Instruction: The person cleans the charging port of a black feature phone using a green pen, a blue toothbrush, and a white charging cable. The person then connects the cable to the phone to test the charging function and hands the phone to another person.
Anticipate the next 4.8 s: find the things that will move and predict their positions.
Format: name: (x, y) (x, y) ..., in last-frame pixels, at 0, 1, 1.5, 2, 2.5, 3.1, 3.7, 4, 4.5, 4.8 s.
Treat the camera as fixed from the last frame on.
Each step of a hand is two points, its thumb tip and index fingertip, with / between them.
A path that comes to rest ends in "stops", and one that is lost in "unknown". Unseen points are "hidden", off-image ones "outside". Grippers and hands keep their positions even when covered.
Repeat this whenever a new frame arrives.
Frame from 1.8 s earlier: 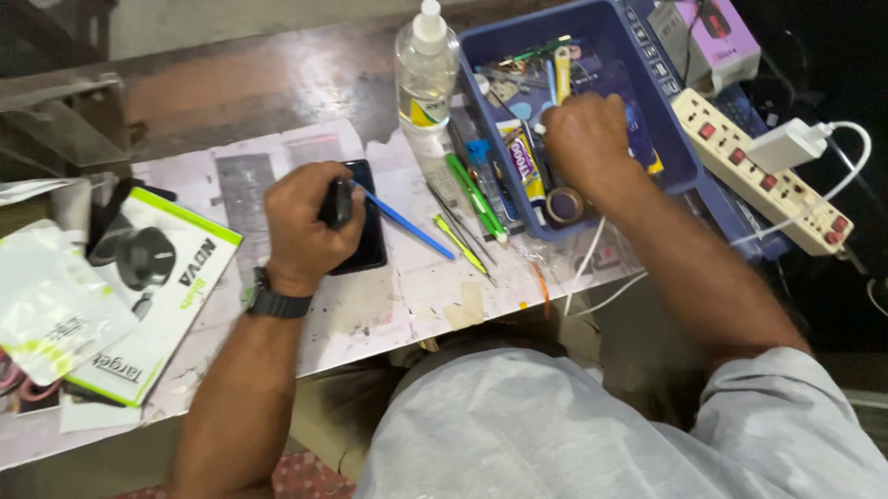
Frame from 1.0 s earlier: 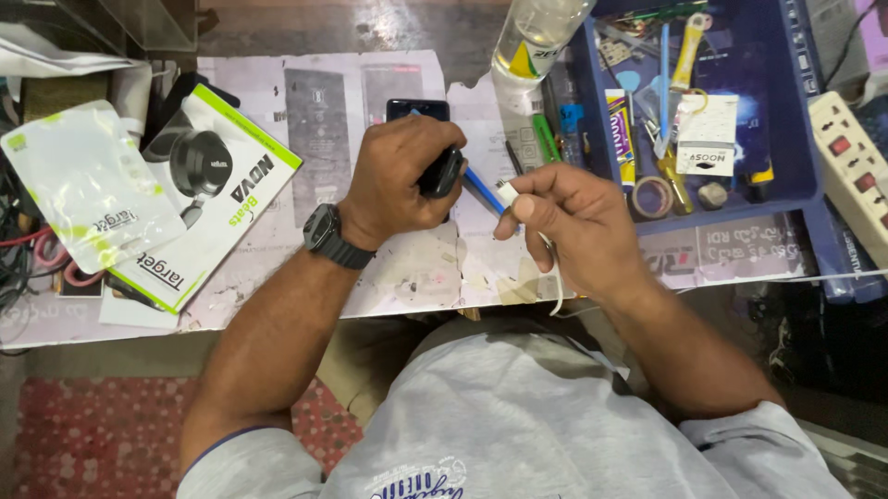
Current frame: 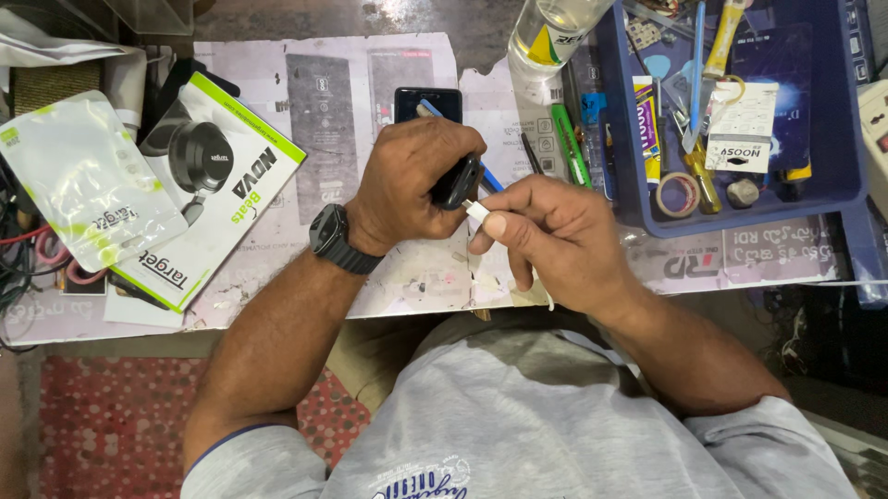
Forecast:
black feature phone: (458, 182) (481, 182) (483, 186) (481, 187) (479, 187) (498, 172) (467, 117) (464, 122) stops
white charging cable: (479, 212) (498, 204) (496, 205) (494, 205) (490, 207) (548, 236) (526, 173) (520, 183) stops
left hand: (473, 178)/(479, 149) (477, 154)/(490, 128) (474, 163)/(493, 134) (472, 163)/(488, 136) (475, 161)/(490, 138) (498, 145)/(513, 119) (444, 92)/(447, 60) (442, 98)/(445, 65) stops
right hand: (502, 220)/(487, 218) (510, 209)/(508, 218) (509, 209)/(505, 220) (505, 210)/(502, 221) (499, 208)/(497, 216) (509, 180)/(498, 176) (509, 180)/(523, 156) (499, 189)/(512, 172) stops

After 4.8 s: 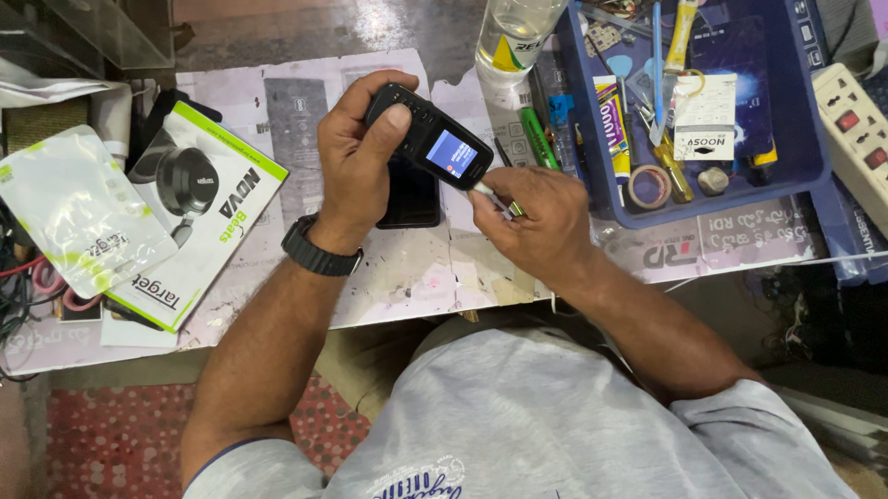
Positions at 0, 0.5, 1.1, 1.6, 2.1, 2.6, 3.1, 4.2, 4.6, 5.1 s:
black feature phone: (430, 136) (424, 148) stops
white charging cable: (484, 190) (474, 196) (472, 198) stops
left hand: (404, 108)/(412, 88) (379, 96)/(414, 83) stops
right hand: (469, 191)/(482, 177) (459, 196)/(473, 182) (455, 196)/(468, 182) (456, 194)/(468, 183) (455, 196)/(468, 187) (456, 196)/(469, 187) (454, 197)/(468, 188) (452, 198)/(467, 190) (461, 203)/(476, 197) (461, 206)/(477, 192)

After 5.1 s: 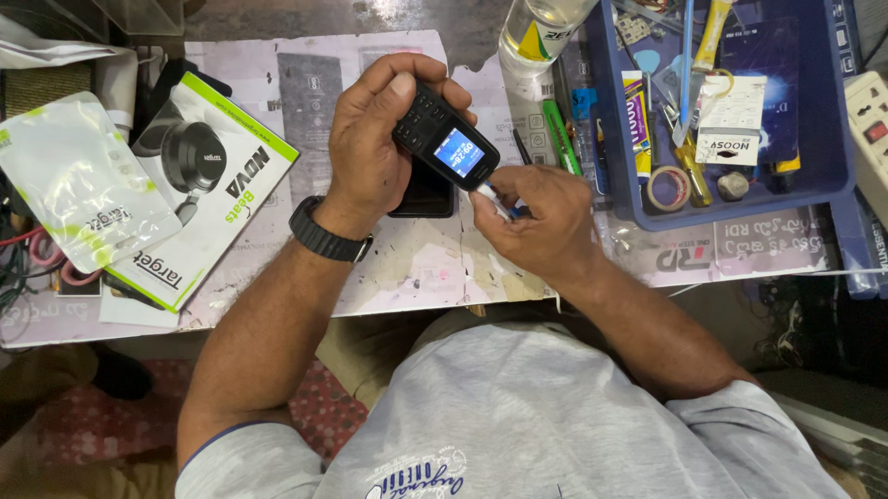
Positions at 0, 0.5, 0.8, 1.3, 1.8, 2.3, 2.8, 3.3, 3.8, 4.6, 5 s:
right hand: (476, 196)/(495, 182) (477, 193)/(494, 187) (470, 186)/(489, 181) (463, 183)/(487, 168) (477, 194)/(495, 186) (476, 194)/(493, 186) (476, 193)/(497, 184) (467, 196)/(504, 157) (468, 195)/(504, 156) (467, 194)/(505, 144) (465, 196)/(501, 140)

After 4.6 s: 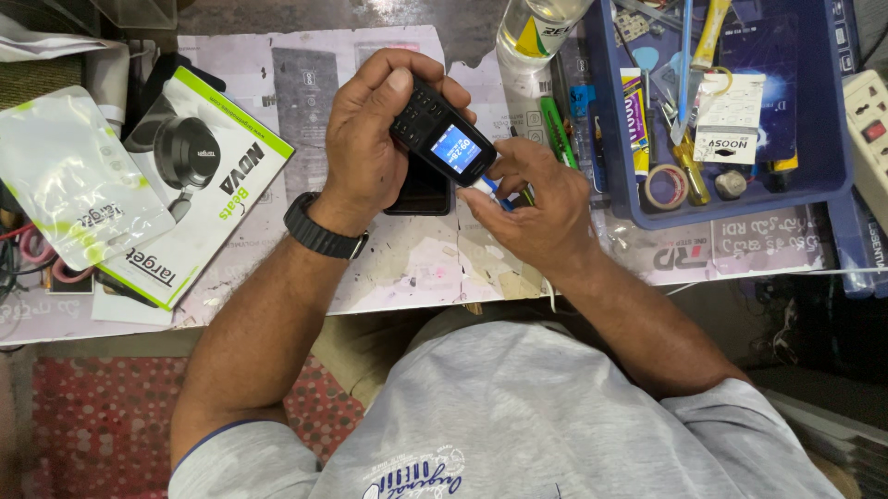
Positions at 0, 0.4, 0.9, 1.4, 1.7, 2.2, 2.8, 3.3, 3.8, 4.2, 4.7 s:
black feature phone: (443, 133) (445, 134) (444, 135) (444, 136) (444, 135) (445, 135) (445, 137) (445, 137) (453, 140) (550, 141) (548, 143)
white charging cable: (483, 187) (483, 188) (484, 190) (483, 191) (483, 190) (484, 190) (483, 192) (483, 192) (490, 199) (574, 208) (587, 300)
left hand: (400, 73)/(437, 72) (401, 73)/(440, 71) (402, 71)/(441, 73) (403, 75)/(443, 75) (403, 75)/(442, 76) (403, 74)/(442, 75) (403, 76)/(443, 76) (403, 76)/(443, 76) (414, 80)/(450, 82) (399, 79)/(402, 44) (430, 92)/(422, 62)
right hand: (463, 192)/(501, 140) (461, 193)/(497, 136) (459, 194)/(494, 130) (457, 194)/(493, 133) (460, 194)/(493, 132) (460, 195)/(493, 133) (461, 195)/(494, 134) (459, 195)/(493, 134) (449, 199)/(497, 124) (545, 193)/(594, 126) (546, 193)/(586, 152)

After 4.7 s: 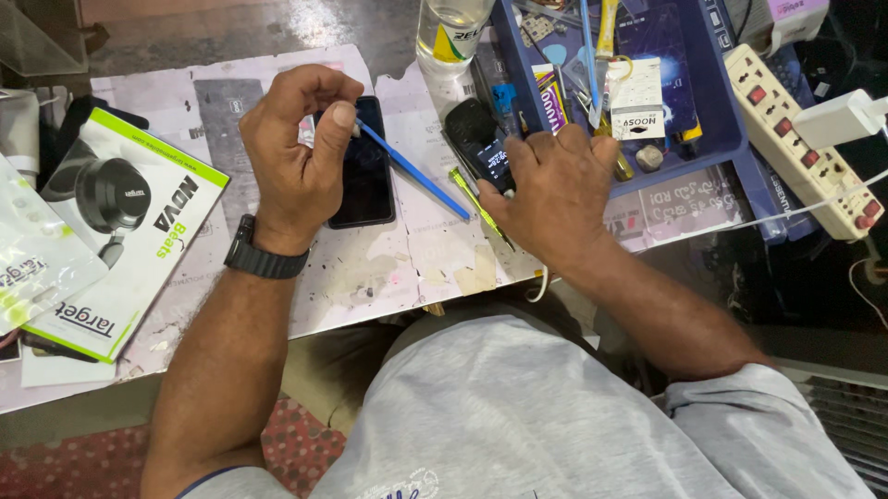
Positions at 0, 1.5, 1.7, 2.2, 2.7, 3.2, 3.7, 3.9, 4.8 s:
black feature phone: (479, 144) (484, 126) stops
white charging cable: (541, 284) (520, 193) stops
left hand: (349, 102)/(339, 78) (367, 133)/(371, 108) (395, 135)/(383, 112) (412, 148)/(410, 128) (417, 150)/(408, 139) (418, 149)/(416, 131) (311, 150)/(287, 176) (306, 194)/(281, 222) (320, 207)/(299, 231)
right hand: (482, 188)/(509, 144) (358, 291)/(369, 265) (321, 305)/(331, 251) (312, 293)/(335, 248) (307, 293)/(328, 239) (310, 287)/(322, 237) (530, 268)/(559, 250) (592, 215)/(611, 203) (581, 228)/(576, 210)

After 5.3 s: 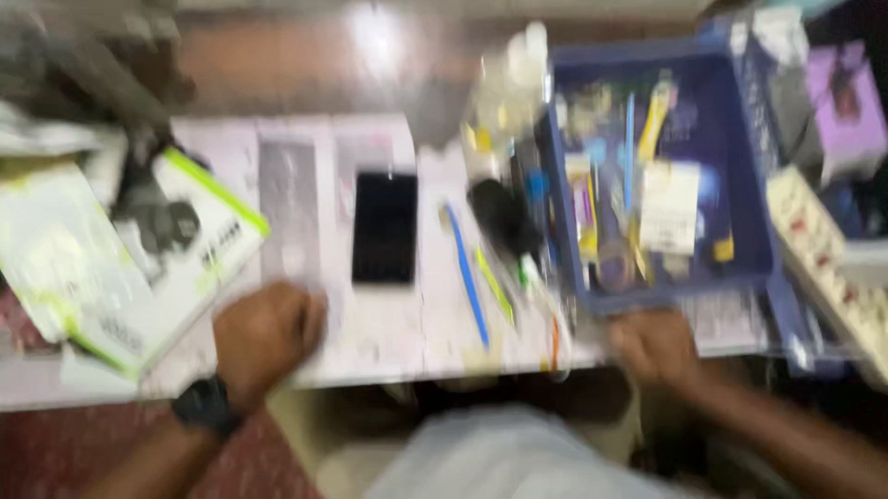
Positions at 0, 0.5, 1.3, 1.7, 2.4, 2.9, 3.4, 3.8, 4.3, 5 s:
black feature phone: (504, 218) (504, 218) (462, 207) (463, 215) (431, 304) (438, 255) (414, 219) (443, 227) (468, 230) (463, 235)
white charging cable: (544, 294) (544, 294) (538, 319) (539, 329) (531, 413) (477, 295) (449, 266) (485, 279) (546, 283) (523, 275)
black smartphone: (384, 227) (384, 227) (373, 204) (323, 205) (307, 230) stops
left hand: (319, 293)/(295, 316) (302, 293)/(281, 319) (398, 248)/(335, 208) (354, 249)/(310, 221) (399, 281)/(420, 262) (398, 206)/(431, 217) (377, 160)/(403, 175) (425, 174)/(434, 183) (432, 243)/(461, 202) (436, 246)/(459, 211)
right hand: (618, 331)/(612, 326) (572, 369)/(595, 374) (475, 239)/(486, 219) (471, 257)/(492, 211) (451, 341)/(463, 311) (432, 307)/(460, 247) (442, 289)/(445, 225) (468, 264)/(465, 231) (514, 262)/(505, 236) (508, 262)/(500, 237)

